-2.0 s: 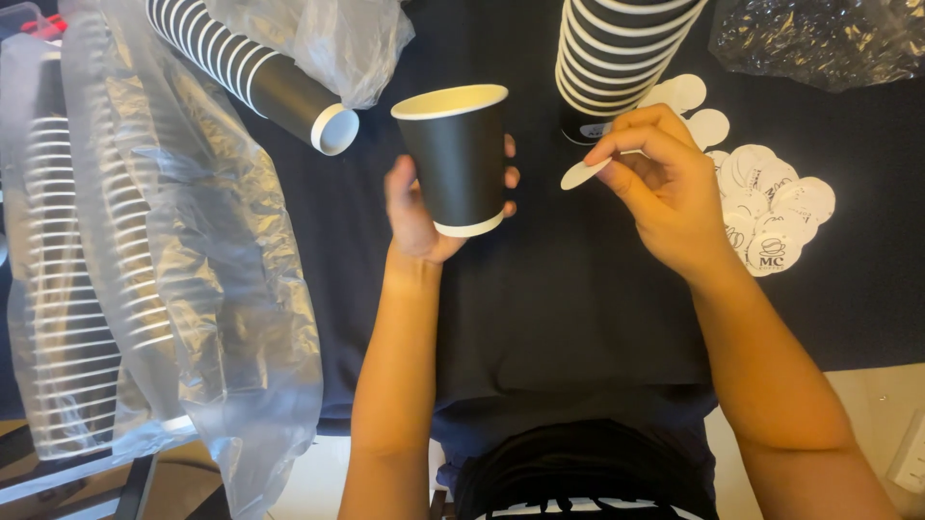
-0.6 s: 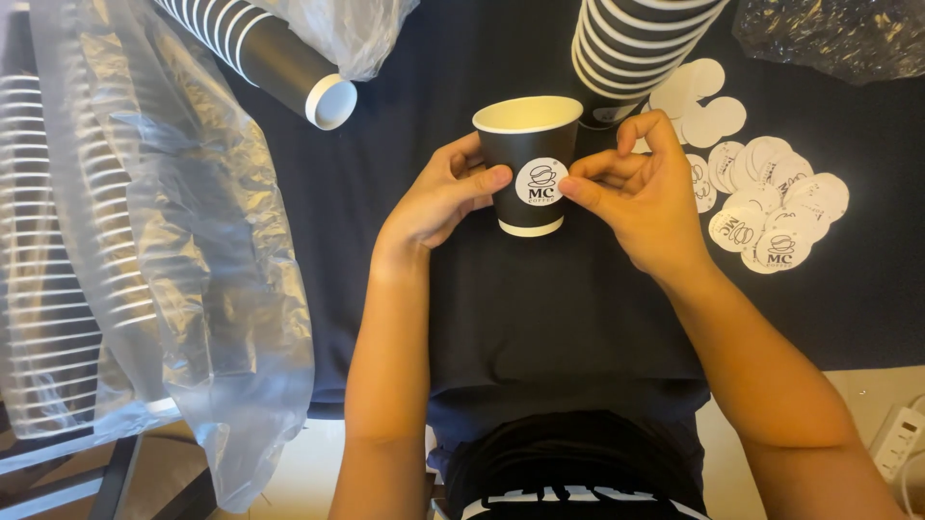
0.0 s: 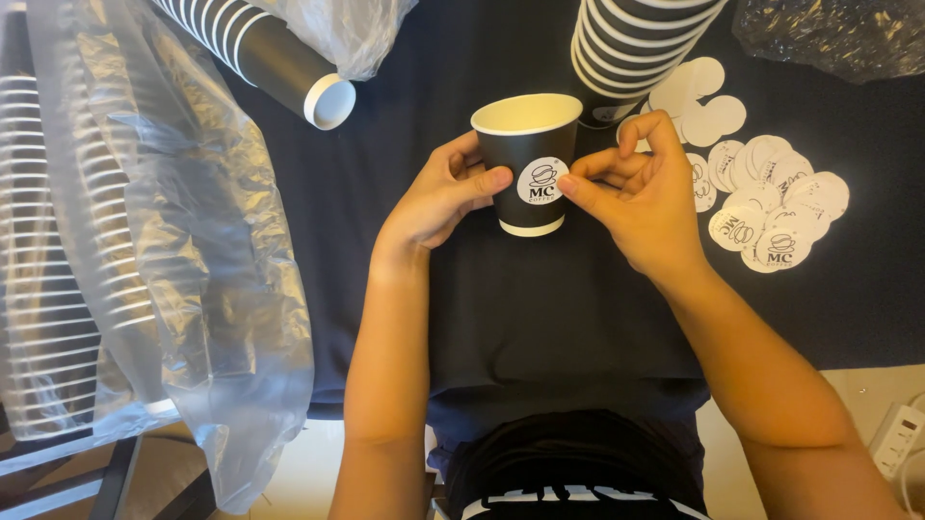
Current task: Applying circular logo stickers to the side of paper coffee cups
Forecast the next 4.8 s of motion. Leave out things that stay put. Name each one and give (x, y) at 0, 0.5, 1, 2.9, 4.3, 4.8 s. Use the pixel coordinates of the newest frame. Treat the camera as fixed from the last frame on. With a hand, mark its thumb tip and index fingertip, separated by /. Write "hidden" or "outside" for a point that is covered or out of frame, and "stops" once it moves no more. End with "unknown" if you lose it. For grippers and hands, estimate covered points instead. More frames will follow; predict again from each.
black paper cup: (528, 163) (552, 183) (564, 179) hidden hidden hidden
round MC logo sticker: (543, 181) (561, 199) (579, 200) hidden hidden hidden
tall stack of black paper cups: (205, 17) (205, 17) (205, 17) (205, 17) (306, 124) (335, 179)
short stack of black paper cups: (259, 52) (259, 52) (259, 52) (259, 52) (426, 217) (462, 270)
black paper cup: (295, 75) (295, 75) (295, 75) (295, 75) (447, 241) (492, 305)
left hand: (509, 174)/(522, 133) (534, 193)/(544, 156) (560, 215)/(554, 144) (563, 163)/(566, 129) (490, 268)/(383, 203) (422, 218)/(363, 187)
right hand: (562, 183)/(622, 157) (595, 161)/(629, 131) (571, 175)/(641, 122) outside (403, 270)/(417, 125) (425, 291)/(418, 225)

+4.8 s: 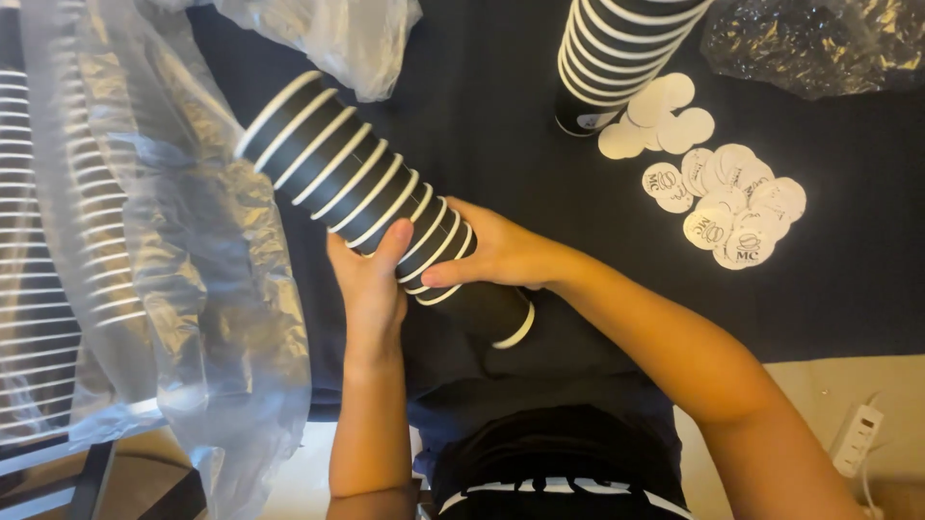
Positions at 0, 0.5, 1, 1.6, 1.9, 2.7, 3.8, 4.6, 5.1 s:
tall stack of black paper cups: (335, 173) (194, 119) (242, 85) (244, 76) stops
short stack of black paper cups: (455, 267) (523, 165) (505, 146) (492, 142) (501, 146) (474, 146) (468, 126) stops
black paper cup: (486, 299) (498, 233) (504, 211) (510, 190) (519, 183) (496, 180) (480, 146) stops
round MC logo sticker: (662, 181) (662, 181) (662, 181) (688, 179) (523, 235) (482, 238) (538, 146) stops
left hand: (416, 217)/(358, 187) (293, 120)/(143, 169) (327, 107)/(202, 111) (511, 154)/(479, 106) (520, 138)/(487, 118) (486, 116)/(472, 134) (545, 172)/(542, 164) stops
right hand: (420, 287)/(412, 224) (505, 213)/(547, 100) (556, 192)/(583, 125) (655, 179)/(664, 177) (520, 235)/(518, 225) (481, 235)/(478, 225) (557, 159)/(554, 149) (547, 176)/(546, 167) (548, 174)/(547, 167)

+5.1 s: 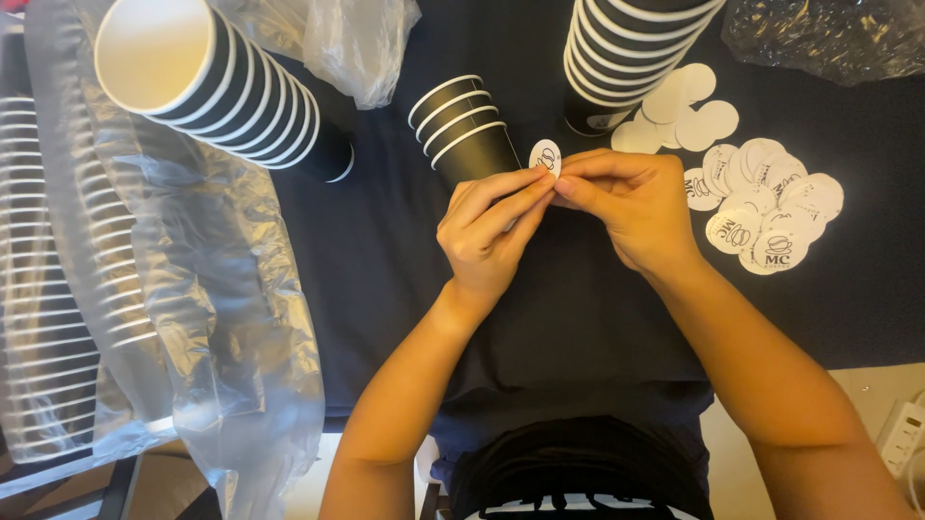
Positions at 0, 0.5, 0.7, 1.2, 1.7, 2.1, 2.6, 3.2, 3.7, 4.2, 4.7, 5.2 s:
round MC logo sticker: (545, 159) (545, 159) (545, 160) (545, 160) (544, 161) (548, 164) (561, 174) (563, 176) (562, 175) (546, 169) stops
left hand: (551, 188)/(549, 180) (552, 186)/(550, 181) (552, 187)/(550, 182) (552, 187)/(550, 182) (550, 189)/(550, 185) (551, 197)/(552, 193) (563, 202)/(557, 189) (558, 201)/(557, 197) (563, 205)/(564, 191) (555, 193)/(557, 186) stops
right hand: (557, 180)/(555, 172) (555, 181)/(554, 173) (555, 182)/(553, 173) (557, 184)/(555, 174) (555, 184)/(554, 174) (558, 184)/(564, 181) (561, 192)/(566, 187) (557, 196)/(568, 193) (571, 192)/(579, 188) (563, 184)/(564, 175) stops

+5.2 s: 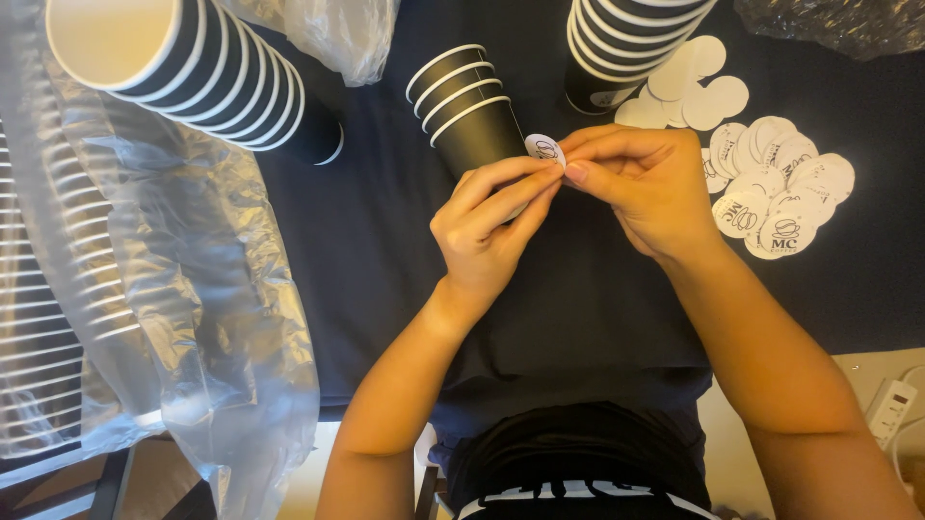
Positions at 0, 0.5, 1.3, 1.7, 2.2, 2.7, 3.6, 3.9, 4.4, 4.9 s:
right hand: (564, 165)/(564, 154) (563, 165)/(563, 155) (565, 163)/(565, 153) (564, 162)/(564, 152) (566, 163)/(565, 155) (570, 168)/(566, 160) (567, 170)/(567, 161) (568, 169)/(567, 160) (569, 165)/(568, 159) (558, 171)/(564, 176)

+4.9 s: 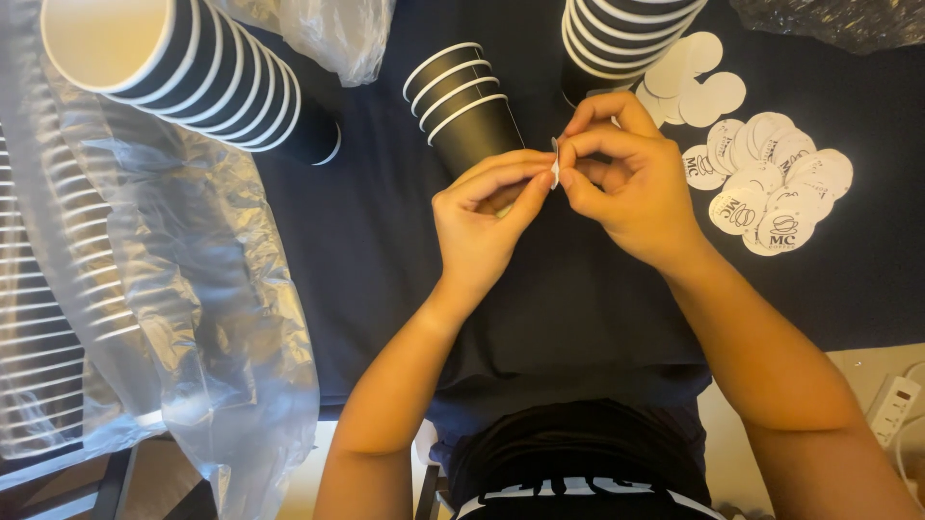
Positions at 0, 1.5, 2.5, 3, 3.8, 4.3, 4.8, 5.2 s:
short stack of black paper cups: (464, 111) (457, 125) (456, 99) (452, 103) (499, 110) (496, 112) stops
black paper cup: (478, 137) (478, 161) (484, 150) (470, 155) (514, 162) stops
round MC logo sticker: (555, 159) (538, 143) (530, 108) (585, 130) (530, 167) stops
left hand: (551, 181)/(552, 169) (518, 177)/(439, 120) (465, 117)/(468, 106) (411, 108)/(473, 102) (482, 120)/(506, 102) (487, 125)/(492, 94) (488, 125)/(484, 91) (497, 133)/(474, 93)
right hand: (555, 169)/(561, 174) (559, 142)/(566, 140) (528, 184)/(558, 116) (594, 128)/(618, 94) (546, 165)/(595, 153) (542, 164)/(593, 160) (539, 165)/(590, 160) (536, 164)/(585, 157)

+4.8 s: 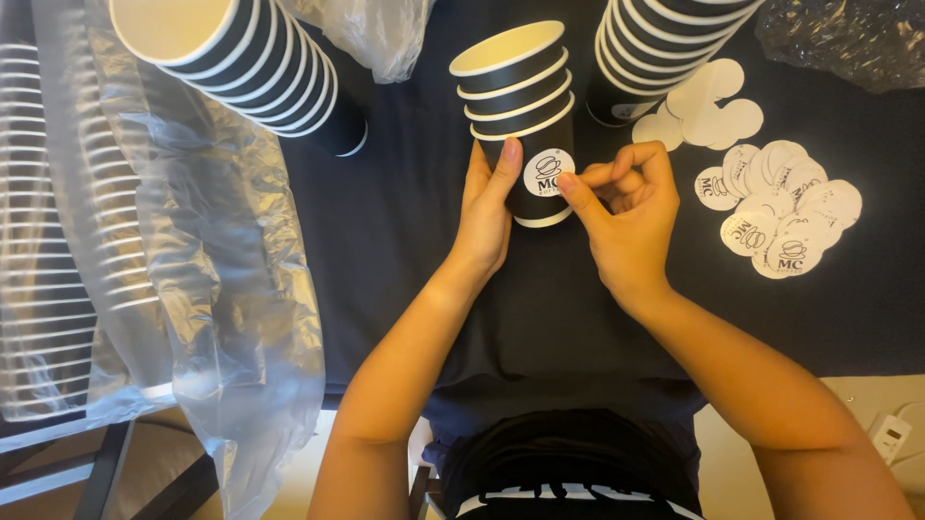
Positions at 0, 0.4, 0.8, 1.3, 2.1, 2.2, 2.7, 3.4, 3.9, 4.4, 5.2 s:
short stack of black paper cups: (522, 118) (519, 118) (521, 121) (543, 134) (539, 127) (543, 125) (566, 213) (822, 160) (787, 140) (742, 145) (515, 132)
black paper cup: (533, 169) (530, 169) (533, 174) (551, 190) (545, 184) (547, 183) (513, 267) (451, 167) hidden hidden hidden
round MC logo sticker: (549, 172) (549, 174) (542, 174) (557, 189) (548, 180) (555, 178) (535, 286) (465, 220) hidden hidden hidden
left hand: (516, 131)/(513, 98) (524, 139)/(502, 100) (513, 138)/(509, 104) (530, 148)/(533, 116) (516, 154)/(538, 118) (542, 174)/(542, 125) (542, 296)/(550, 226) (443, 227)/(430, 118) (502, 54)/outside unknown
right hand: (561, 173)/(611, 172) (558, 172)/(606, 169) (552, 171)/(602, 142) (589, 158)/(614, 141) (562, 185)/(592, 76) (573, 179)/(599, 74) (543, 255)/(592, 139) outside/(842, 62) (842, 199)/(800, 60) (801, 194)/(798, 53) (528, 221)/(570, 118)

